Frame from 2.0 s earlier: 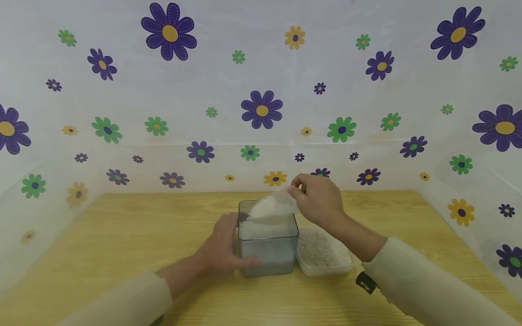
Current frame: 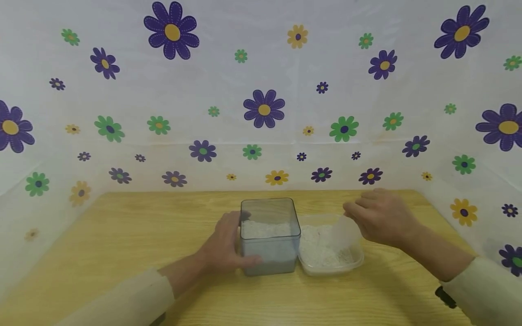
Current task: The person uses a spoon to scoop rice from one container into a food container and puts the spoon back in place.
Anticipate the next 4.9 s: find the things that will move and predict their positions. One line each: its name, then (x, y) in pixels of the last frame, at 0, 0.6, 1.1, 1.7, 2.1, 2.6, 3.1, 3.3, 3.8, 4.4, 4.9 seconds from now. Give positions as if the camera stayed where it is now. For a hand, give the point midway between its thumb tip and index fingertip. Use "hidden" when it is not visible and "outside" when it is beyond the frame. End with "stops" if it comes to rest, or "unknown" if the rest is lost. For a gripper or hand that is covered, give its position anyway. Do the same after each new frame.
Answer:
translucent plastic scoop: (343, 233) (303, 199) (268, 212) (261, 227) (259, 227) (259, 226) (262, 225) (262, 224) (267, 220) (288, 203) (325, 207)
right hand: (333, 209) (303, 178) (266, 191) (256, 214) (252, 213) (252, 211) (256, 206) (260, 203) (269, 198) (293, 185) (324, 191)

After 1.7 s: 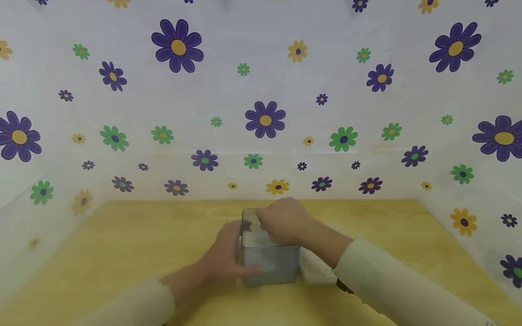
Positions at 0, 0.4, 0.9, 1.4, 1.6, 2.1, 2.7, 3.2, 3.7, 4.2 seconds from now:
translucent plastic scoop: (263, 235) (261, 235) (260, 234) (263, 233) (264, 232) (269, 228) (289, 211) (325, 215) (352, 238) (359, 242)
right hand: (257, 222) (253, 221) (254, 219) (258, 214) (261, 211) (271, 206) (294, 193) (325, 199) (347, 216) (351, 217)

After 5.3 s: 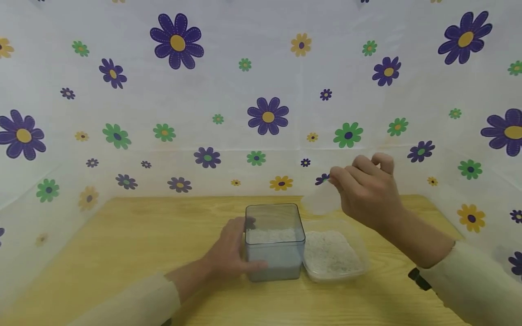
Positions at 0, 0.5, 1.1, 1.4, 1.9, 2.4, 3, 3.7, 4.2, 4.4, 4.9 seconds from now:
translucent plastic scoop: (321, 199) (274, 219) (264, 232) (264, 234) (262, 236) (262, 235) (263, 234) (263, 233) (265, 229) stops
right hand: (319, 177) (271, 195) (259, 213) (257, 220) (253, 224) (253, 220) (256, 217) (256, 215) (264, 206) stops

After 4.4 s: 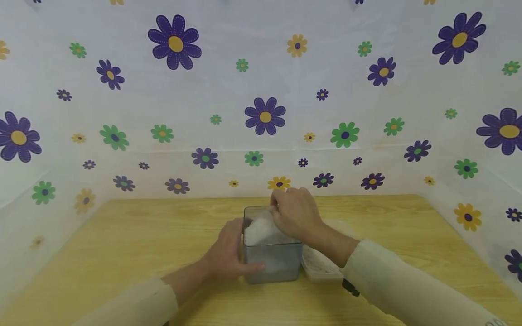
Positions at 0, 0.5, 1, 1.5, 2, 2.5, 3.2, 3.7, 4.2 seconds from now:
translucent plastic scoop: (263, 227) (265, 227) (269, 225) (280, 214) (309, 203) (333, 223) (332, 237) (331, 217) (300, 196)
right hand: (263, 204) (266, 206) (273, 204) (287, 197) (313, 190) (332, 204) (326, 213) (323, 194) (300, 172)

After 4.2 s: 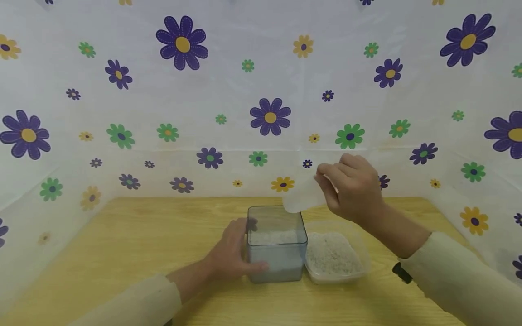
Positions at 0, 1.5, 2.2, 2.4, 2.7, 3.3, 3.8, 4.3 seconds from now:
translucent plastic scoop: (304, 197) (267, 234) (268, 237) (266, 236) (267, 235) (271, 229) (278, 219) (299, 203)
right hand: (305, 173) (261, 222) (259, 222) (259, 224) (259, 219) (270, 209) (283, 200) (304, 189)

